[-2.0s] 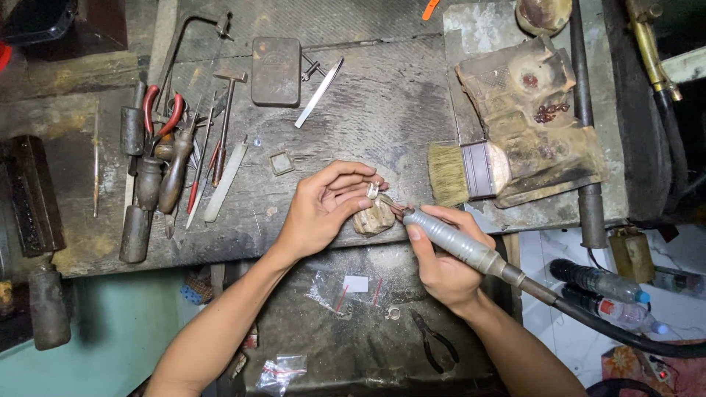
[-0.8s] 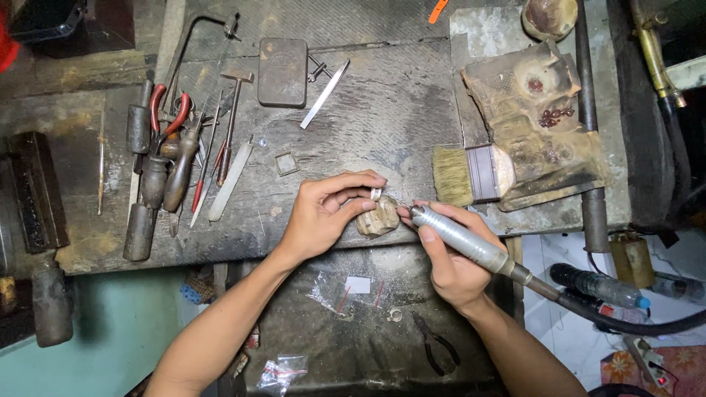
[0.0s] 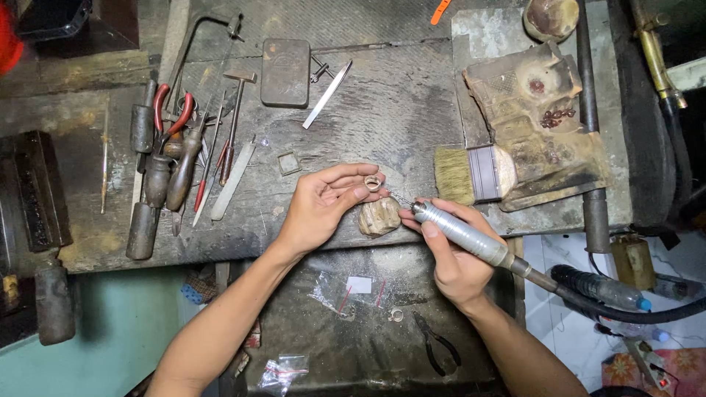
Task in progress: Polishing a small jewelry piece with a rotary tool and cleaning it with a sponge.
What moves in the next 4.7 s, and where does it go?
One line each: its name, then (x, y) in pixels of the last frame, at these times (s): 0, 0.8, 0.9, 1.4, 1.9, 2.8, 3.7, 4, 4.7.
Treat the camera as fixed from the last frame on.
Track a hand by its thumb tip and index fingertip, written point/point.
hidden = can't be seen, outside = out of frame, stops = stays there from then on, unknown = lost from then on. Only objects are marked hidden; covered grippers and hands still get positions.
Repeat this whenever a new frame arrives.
small silver ring: (373, 183) (372, 185) (375, 188) (376, 189) (385, 199) stops
gray rotary tool handpiece: (463, 234) (461, 232) (461, 233) (474, 217) (465, 234) (459, 228) (467, 233) (464, 231) (470, 236)
left hand: (368, 191)/(375, 169) (367, 190)/(378, 170) (368, 194)/(374, 168) (375, 199)/(376, 169) (378, 203)/(384, 193) (380, 205)/(383, 199) (379, 203)/(382, 199) (379, 203)/(381, 201) (380, 205)/(382, 195)
right hand: (422, 227)/(433, 204) (422, 226)/(431, 205) (421, 226)/(430, 203) (445, 217)/(467, 197) (440, 226)/(463, 218) (415, 218)/(438, 208) (429, 217)/(448, 211) (418, 217)/(437, 211) (431, 220)/(451, 209)

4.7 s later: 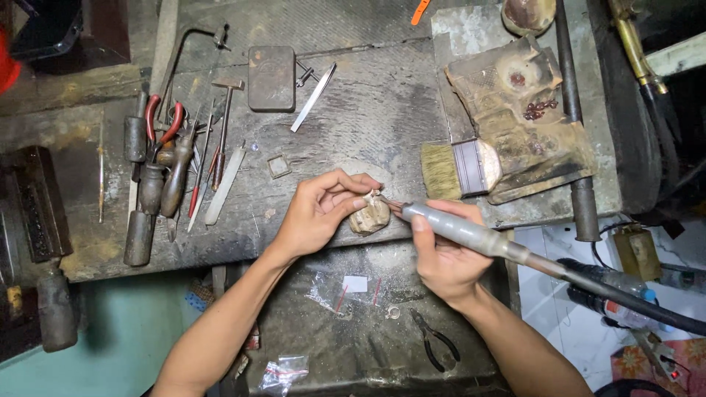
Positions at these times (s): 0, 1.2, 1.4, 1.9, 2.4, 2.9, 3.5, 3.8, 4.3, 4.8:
small silver ring: (373, 196) (364, 191) (363, 192) (362, 192) (362, 192) (362, 191) (361, 189) (361, 187) (358, 182) (358, 180)
left hand: (367, 202)/(369, 192) (363, 203)/(354, 184) (363, 204)/(355, 185) (363, 204)/(354, 185) (364, 205)/(355, 184) (363, 204)/(353, 183) (360, 199)/(355, 173) (356, 196)/(354, 169) (351, 189)/(358, 169) (349, 186)/(360, 166)

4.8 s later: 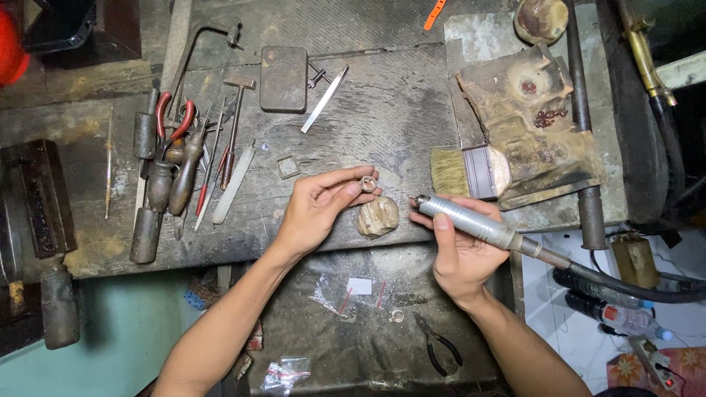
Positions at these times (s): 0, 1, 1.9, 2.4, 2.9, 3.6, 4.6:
small silver ring: (368, 183) (377, 195) (385, 201) stops
gray rotary tool handpiece: (469, 222) (469, 224) (460, 238) (459, 236) (455, 235) stops
left hand: (360, 188)/(370, 169) (374, 204)/(376, 177) (376, 206)/(380, 202) stops
right hand: (438, 213)/(457, 201) (437, 215)/(458, 202) (431, 226)/(452, 219) (433, 223)/(452, 220) (416, 220)/(435, 212) (405, 223)/(421, 215) (406, 219)/(422, 212)

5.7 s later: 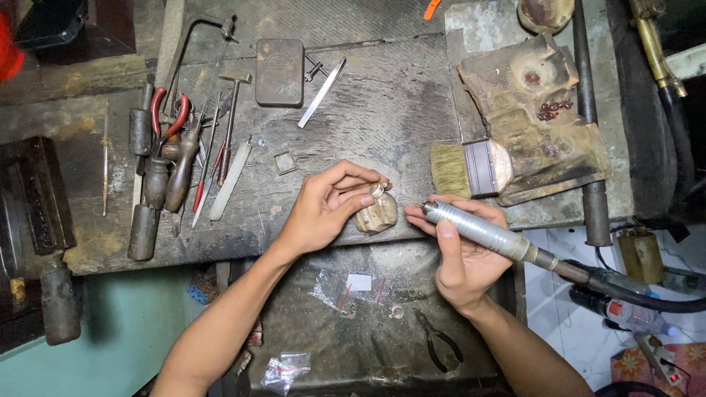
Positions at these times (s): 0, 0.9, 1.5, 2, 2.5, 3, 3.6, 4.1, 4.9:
gray rotary tool handpiece: (477, 229) (476, 225) (483, 222) (472, 223) (460, 228) (454, 223) (451, 220) (450, 225) (480, 217)
left hand: (374, 200)/(378, 179) (371, 199)/(373, 172) (371, 199)/(374, 172) (372, 201)/(378, 196) (378, 199)/(380, 197) (376, 198)/(381, 196) (377, 201)/(382, 195) (377, 201)/(381, 196) (374, 198)/(379, 191)
right hand: (439, 220)/(457, 205) (442, 218)/(460, 202) (448, 212)/(480, 200) (440, 222)/(463, 211) (432, 219)/(451, 212) (424, 211)/(443, 208) (410, 205)/(423, 200) (406, 208)/(420, 203) (448, 211)/(474, 198)

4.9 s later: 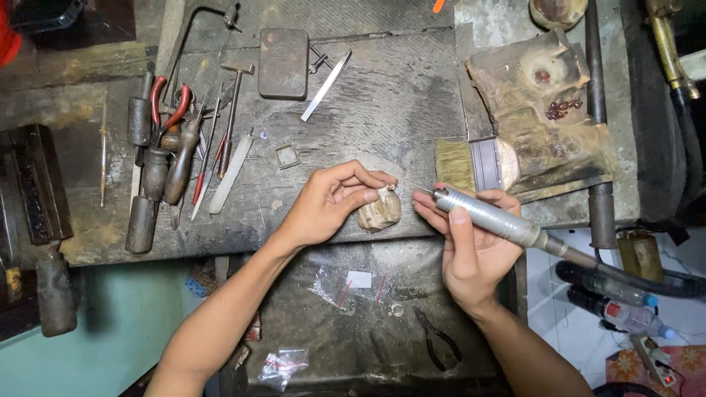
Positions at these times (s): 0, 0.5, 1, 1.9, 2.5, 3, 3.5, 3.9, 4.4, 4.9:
gray rotary tool handpiece: (487, 216) (490, 210) (491, 208) (488, 205) (465, 223) (462, 226) (455, 222) (454, 224) (454, 228) (452, 230)
left hand: (377, 195)/(383, 187) (379, 195)/(387, 175) (374, 196)/(375, 166) (375, 196)/(377, 170) (378, 197)/(381, 193) stops
right hand: (454, 209)/(480, 197) (474, 209)/(480, 195) (474, 207)/(481, 193) (465, 205)/(479, 189) (434, 214)/(456, 207) (428, 212)/(451, 207) (410, 208)/(428, 200) (408, 209)/(426, 201) (409, 212)/(427, 203) (401, 212)/(417, 203)

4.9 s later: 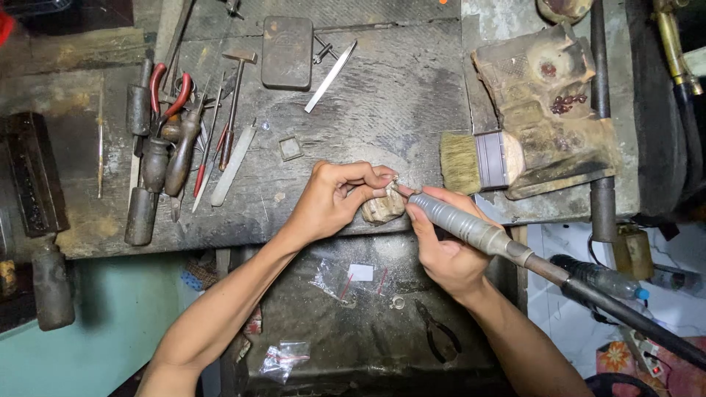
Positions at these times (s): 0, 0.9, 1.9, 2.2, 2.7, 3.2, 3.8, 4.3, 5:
small silver ring: (392, 185) (387, 178) (379, 178) (378, 179) (378, 175) (373, 168) (375, 167) (388, 182) (393, 184)
gray rotary tool handpiece: (458, 223) (484, 219) (495, 210) (494, 207) (493, 206) (493, 201) (490, 198) (480, 211) (470, 219)
left hand: (385, 192)/(386, 190) (383, 189)/(389, 164) (380, 191)/(381, 161) (380, 192)/(381, 168) (378, 188)/(380, 161) (369, 177)/(373, 151) (370, 174)/(380, 154) (381, 184)/(396, 171) (386, 189)/(386, 187)
right hand: (407, 204)/(423, 195) (445, 208)/(461, 191) (463, 201)/(498, 182) (464, 201)/(496, 183) (462, 200)/(495, 180) (460, 197)/(496, 173) (475, 196)/(490, 174) (448, 205)/(463, 191) (438, 207)/(461, 200)

